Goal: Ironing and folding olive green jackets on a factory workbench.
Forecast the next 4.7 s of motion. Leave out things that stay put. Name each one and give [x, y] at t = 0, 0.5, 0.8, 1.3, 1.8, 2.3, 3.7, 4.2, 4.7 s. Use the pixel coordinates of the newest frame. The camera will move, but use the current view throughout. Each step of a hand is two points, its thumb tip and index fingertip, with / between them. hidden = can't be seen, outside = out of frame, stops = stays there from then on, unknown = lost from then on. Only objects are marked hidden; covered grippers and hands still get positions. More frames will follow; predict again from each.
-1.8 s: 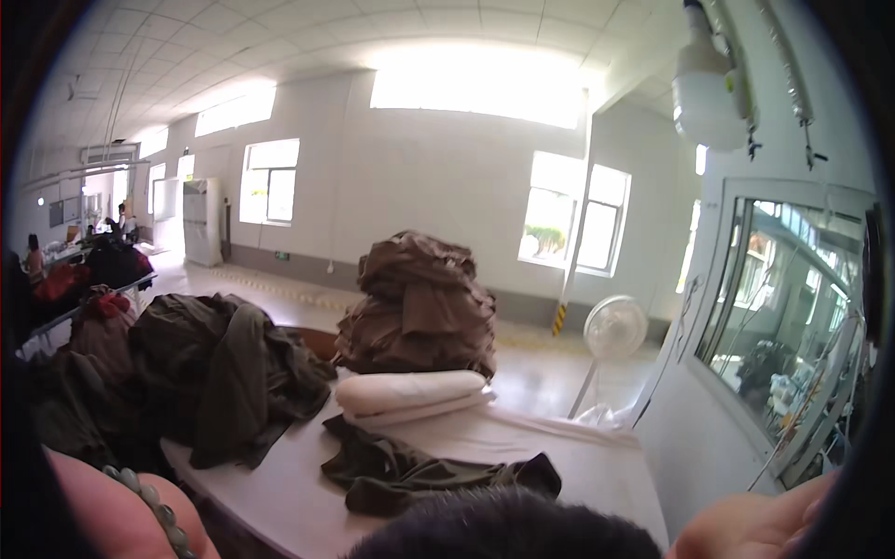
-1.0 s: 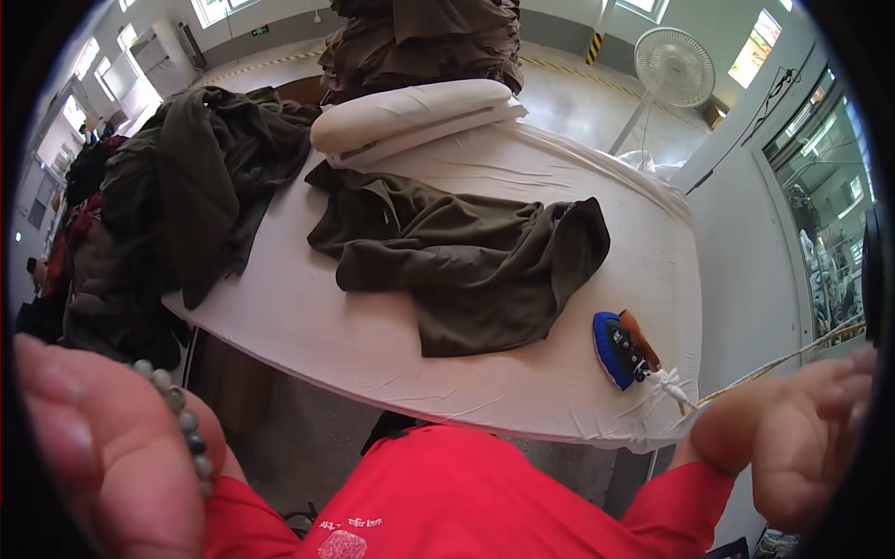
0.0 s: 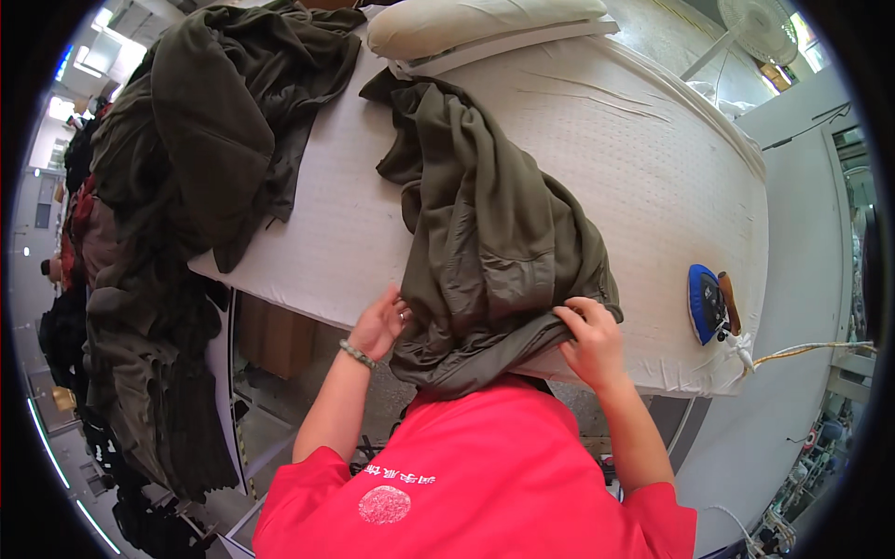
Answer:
olive green hooded jacket: [489, 245] [370, 179] [403, 225] [381, 223] [340, 274] [341, 270] [466, 293] [647, 292] [554, 200]
white padded sleeve board: [489, 28] [489, 28] [489, 28] [489, 28] [488, 24] [499, 38] [632, 45] stops
left hand: [391, 286]/[419, 286] [141, 247]/[158, 205] [319, 321]/[328, 299] [270, 308]/[292, 288] [239, 407]/[228, 357] [254, 353]/[252, 319] [475, 557]/outside [439, 461]/[449, 466] outside
right hand: [566, 341]/[556, 315] [565, 262]/[582, 239] [442, 315]/[458, 287] [372, 363]/[373, 348] [378, 95]/[371, 55] [397, 75]/[393, 60] [675, 293]/[690, 264] [825, 303]/[838, 293] [753, 213]/[736, 206]

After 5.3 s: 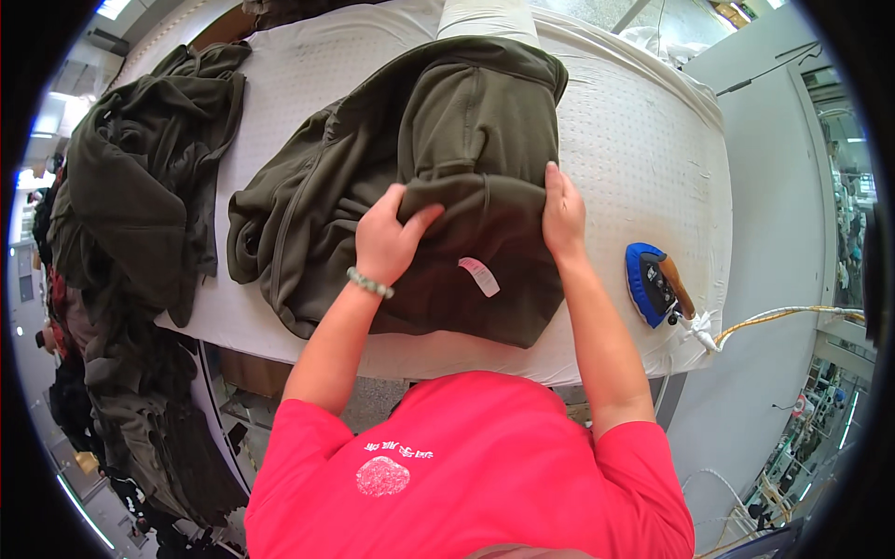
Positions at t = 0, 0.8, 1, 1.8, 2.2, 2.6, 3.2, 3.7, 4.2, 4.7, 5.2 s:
olive green hooded jacket: [413, 203] [423, 203] [426, 198] [427, 177] [420, 177] [416, 176] [426, 190] [421, 183] [400, 189] [384, 222] [384, 222]
blue steam iron: [656, 285] [656, 285] [656, 285] [656, 285] [656, 285] [656, 285] [656, 285] [652, 280] [630, 285] [417, 156] [633, 235]
left hand: [435, 217]/[410, 198] [501, 80]/[475, 43] [494, 101]/[476, 60] [454, 205]/[453, 180] [447, 198]/[443, 184] [447, 197]/[447, 189] [477, 115]/[485, 80] [546, 218]/[562, 185] [450, 185]/[433, 146] [337, 245]/[337, 222] [367, 215]/[360, 188]
right hand: [544, 176]/[543, 177] [516, 73]/[537, 54] [518, 84]/[544, 63] [495, 200]/[531, 152] [517, 176]/[534, 156] [539, 169]/[545, 161] [495, 123]/[518, 89] [657, 277]/[683, 260] [638, 283]/[649, 279] [437, 163]/[448, 155] [642, 223]/[653, 236]

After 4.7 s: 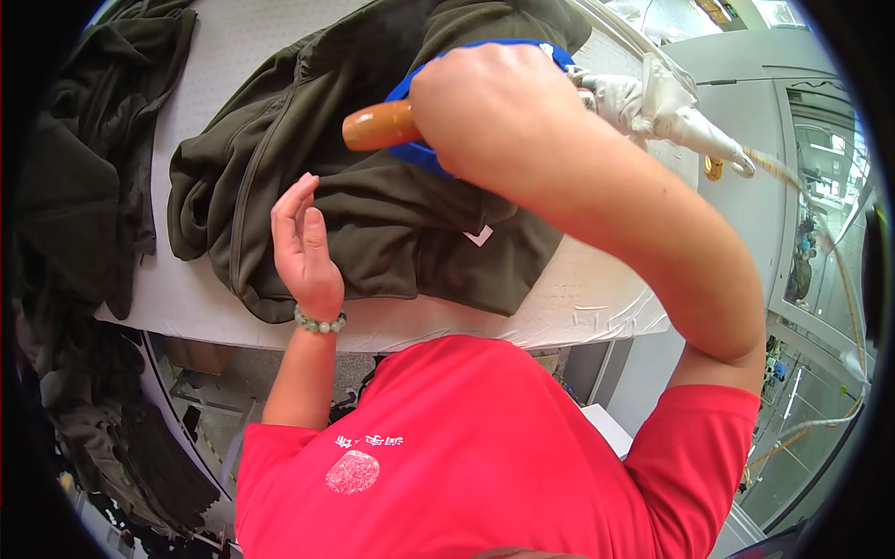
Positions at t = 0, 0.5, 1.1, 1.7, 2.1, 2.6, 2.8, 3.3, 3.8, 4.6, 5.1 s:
olive green hooded jacket: [371, 182] [371, 182] [431, 159] [397, 153] [403, 173] [485, 285] [506, 277] [509, 293] [540, 172] [509, 195] [496, 208]
blue steam iron: [447, 109] [617, 211] [630, 234] stops
left hand: [312, 210]/[311, 181] [355, 174]/[343, 140] [469, 21]/[396, 1] [330, 78]/[283, 57] [138, 128]/[122, 111] [365, 425]/[347, 378] [437, 478]/[404, 432] [463, 553]/[434, 530] [473, 81]/[444, 8] [344, 170]/[332, 167] [292, 113]/[272, 108]
right hand: [459, 119]/[470, 111] [625, 200]/[632, 213] [566, 75]/[583, 61] [546, 88]/[553, 84] [596, 159]/[594, 156] [588, 242]/[624, 195] [535, 242]/[548, 214] [533, 293]/[549, 246] [608, 118]/[656, 84] [556, 196]/[568, 165] [541, 202]/[565, 162]

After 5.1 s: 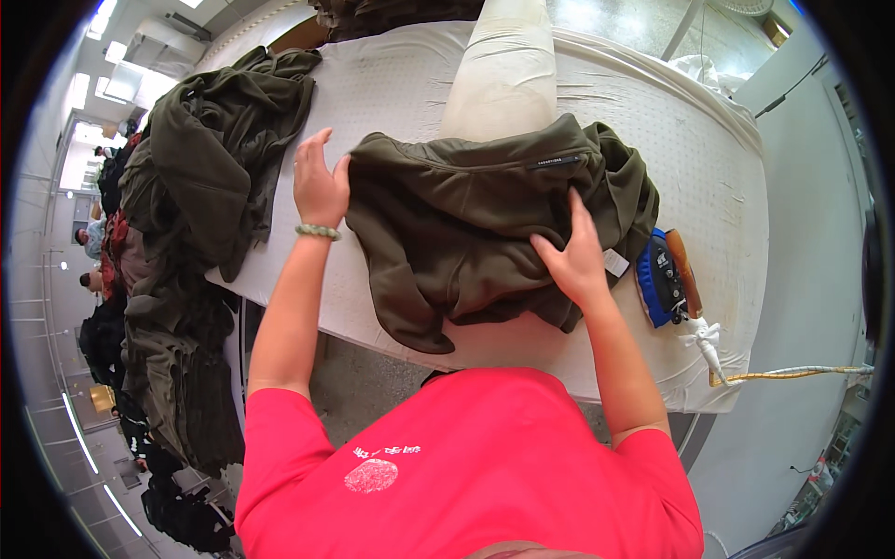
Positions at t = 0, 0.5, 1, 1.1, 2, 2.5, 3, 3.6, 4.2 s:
olive green hooded jacket: [489, 224] [504, 198] [488, 182] [487, 196] [506, 180] [512, 189] [485, 163] [466, 200] [519, 197]
blue steam iron: [667, 278] [667, 278] [667, 278] [667, 278] [656, 272] [649, 295] [671, 245] [416, 114] [668, 298]
left hand: [349, 151]/[339, 147] [484, 109]/[480, 86] [491, 132]/[497, 105] [504, 127]/[512, 102] [546, 211]/[559, 176] [523, 252]/[541, 236] [495, 181]/[478, 133] [367, 206]/[366, 182] [538, 149]/[537, 114]
right hand: [549, 230]/[574, 194] [550, 92]/[563, 93] [519, 122]/[536, 99] [512, 118]/[529, 94] [665, 261]/[692, 240] [666, 294]/[681, 282] [693, 257]/[699, 265] [494, 130]/[517, 117] [682, 301]/[693, 301]

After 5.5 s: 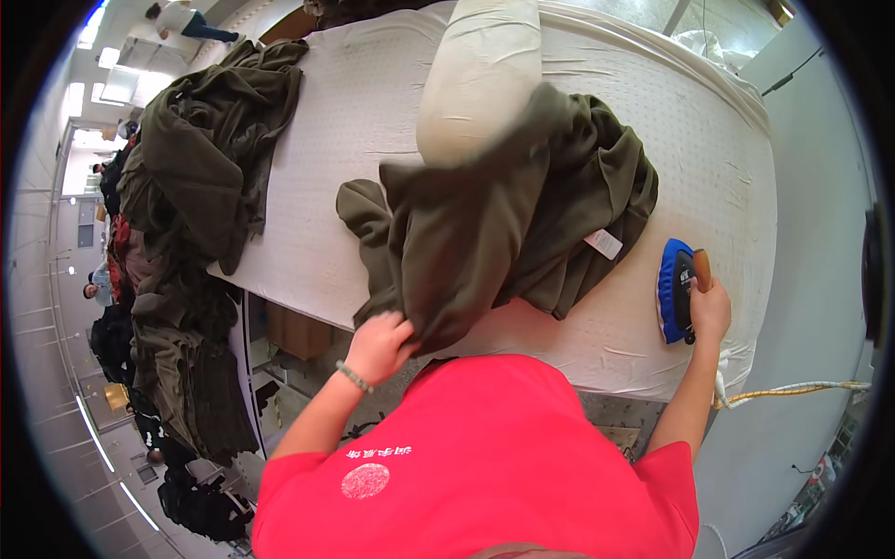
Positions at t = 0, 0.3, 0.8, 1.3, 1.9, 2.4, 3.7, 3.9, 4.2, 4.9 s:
olive green hooded jacket: [489, 217] [492, 250] [488, 250] [440, 318] [444, 322] [445, 315] [378, 310] [405, 298] [427, 271] [367, 276]
blue steam iron: [681, 289] [665, 300] stops
left hand: [413, 333]/[406, 324] [382, 241]/[354, 209] [434, 214]/[410, 210] [251, 301]/[259, 305] [295, 352]/[302, 338] [239, 328]/[254, 321] [147, 302]/[154, 298] [230, 320]/[251, 319] [315, 304]/[339, 300] [330, 291]/[344, 290]
right hand: [694, 281]/[703, 281] [664, 224]/[676, 187] [587, 206]/[581, 186] [599, 326]/[593, 290] [602, 239]/[608, 195] [688, 235]/[676, 233] [606, 369]/[589, 338] [505, 350]/[498, 315] [551, 106]/[568, 101] [469, 148]/[497, 128]

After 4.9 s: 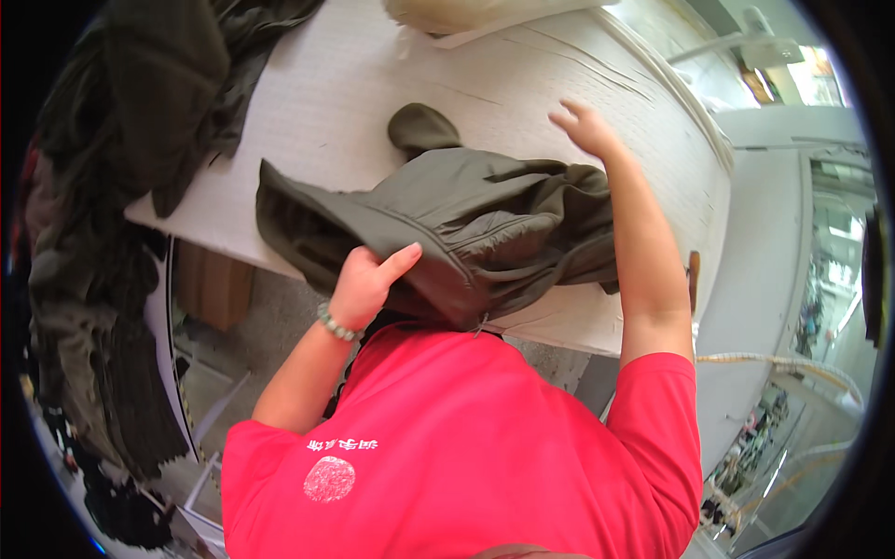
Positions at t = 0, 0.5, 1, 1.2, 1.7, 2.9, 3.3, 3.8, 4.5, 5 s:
olive green hooded jacket: [447, 231] [485, 240] [654, 80] [387, 106] [410, 127] [485, 197] [526, 30] [425, 165] [402, 122] [413, 163]
white padded sleeve board: [475, 14] [475, 14] [475, 14] [475, 14] [475, 14] [475, 14] [475, 14] [475, 14] [475, 14] outside
left hand: [411, 247]/[414, 246] [399, 102]/[384, 117] unknown
right hand: [551, 119]/[564, 108] [662, 294]/[658, 279] [784, 277]/[787, 247] [668, 273]/[665, 261] [640, 242]/[645, 245] [697, 330]/[693, 315] [730, 234]/[738, 214] [648, 276]/[641, 272] [649, 298]/[644, 295] [625, 307]/[617, 304]

